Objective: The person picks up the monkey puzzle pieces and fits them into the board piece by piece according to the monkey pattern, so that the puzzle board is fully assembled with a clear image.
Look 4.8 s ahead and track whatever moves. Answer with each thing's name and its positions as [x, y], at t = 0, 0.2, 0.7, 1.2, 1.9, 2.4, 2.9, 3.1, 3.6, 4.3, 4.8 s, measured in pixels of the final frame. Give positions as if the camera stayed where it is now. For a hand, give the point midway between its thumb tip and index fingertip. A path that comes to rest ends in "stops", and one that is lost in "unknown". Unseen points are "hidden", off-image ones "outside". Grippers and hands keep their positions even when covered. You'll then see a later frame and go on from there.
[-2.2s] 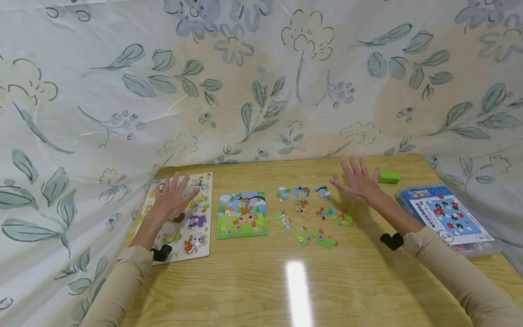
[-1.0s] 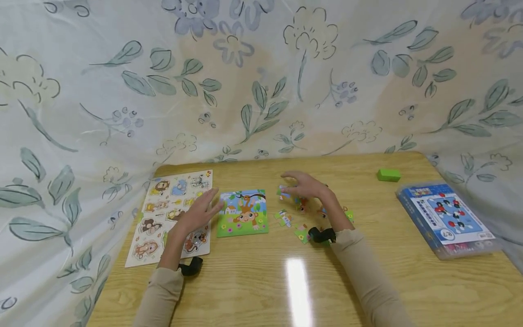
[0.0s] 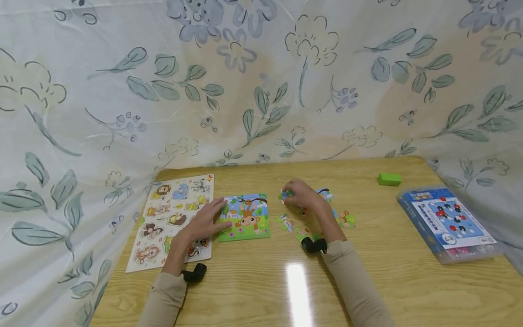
blue puzzle piece with green leaves: [287, 195] [287, 196] [287, 195] [286, 195] [286, 196] [286, 196] [286, 195] [284, 194] [273, 193] [251, 203] [234, 201]
right hand: [284, 198] [285, 198] [285, 198] [284, 198] [285, 200] [285, 199] [285, 199] [282, 198] [271, 199] [248, 207] [233, 205]

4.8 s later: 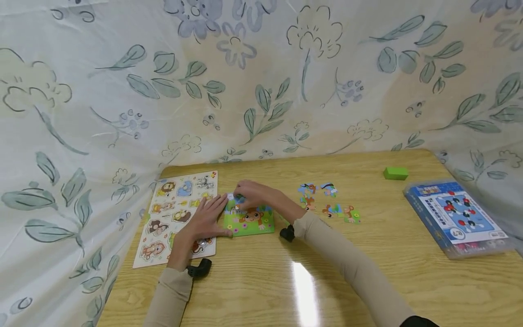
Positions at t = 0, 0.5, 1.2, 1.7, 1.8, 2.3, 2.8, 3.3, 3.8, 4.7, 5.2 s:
right hand: [237, 203] [234, 204] [235, 204] [236, 208] [237, 209] [238, 208] [238, 209] [238, 209] [235, 205] [237, 199] [259, 180]

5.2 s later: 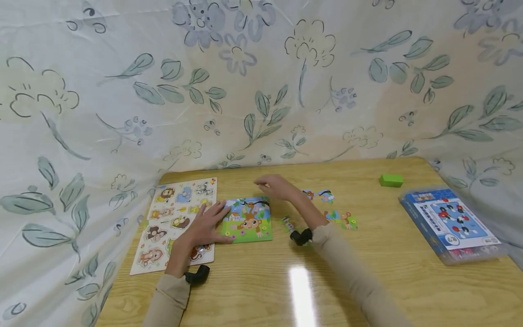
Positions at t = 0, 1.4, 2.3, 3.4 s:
blue puzzle piece with brown monkey body: [307, 194] [306, 196] [308, 194] [293, 190]
right hand: [258, 185] [311, 199] [311, 200] [296, 195]

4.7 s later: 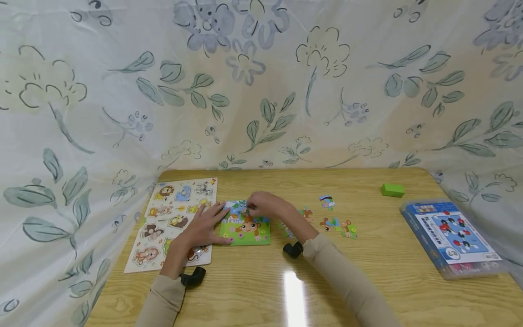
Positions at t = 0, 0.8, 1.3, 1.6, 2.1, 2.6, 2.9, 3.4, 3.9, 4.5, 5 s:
right hand: [253, 213] [251, 213] [249, 215] [247, 217] [244, 214] [244, 213] [244, 213] [242, 213] [241, 214] [239, 215] [255, 204]

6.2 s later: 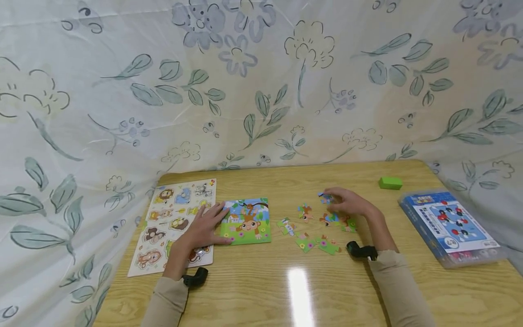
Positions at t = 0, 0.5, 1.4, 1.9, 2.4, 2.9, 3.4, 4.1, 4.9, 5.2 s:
blue puzzle piece with dark branch: [326, 197] [327, 197] [329, 198] [330, 198] [307, 195] [273, 202] [262, 207] [257, 207] stops
right hand: [327, 201] [328, 203] [329, 204] [329, 203] [307, 203] [274, 207] [259, 209] [256, 213] [257, 215] [257, 217]

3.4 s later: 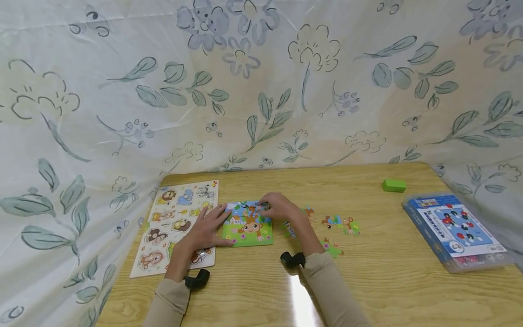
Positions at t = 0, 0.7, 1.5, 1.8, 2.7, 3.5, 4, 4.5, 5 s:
right hand: [260, 209] [257, 212] [258, 215] [258, 217] [256, 214] [255, 214] [252, 216] [251, 220] [250, 220]

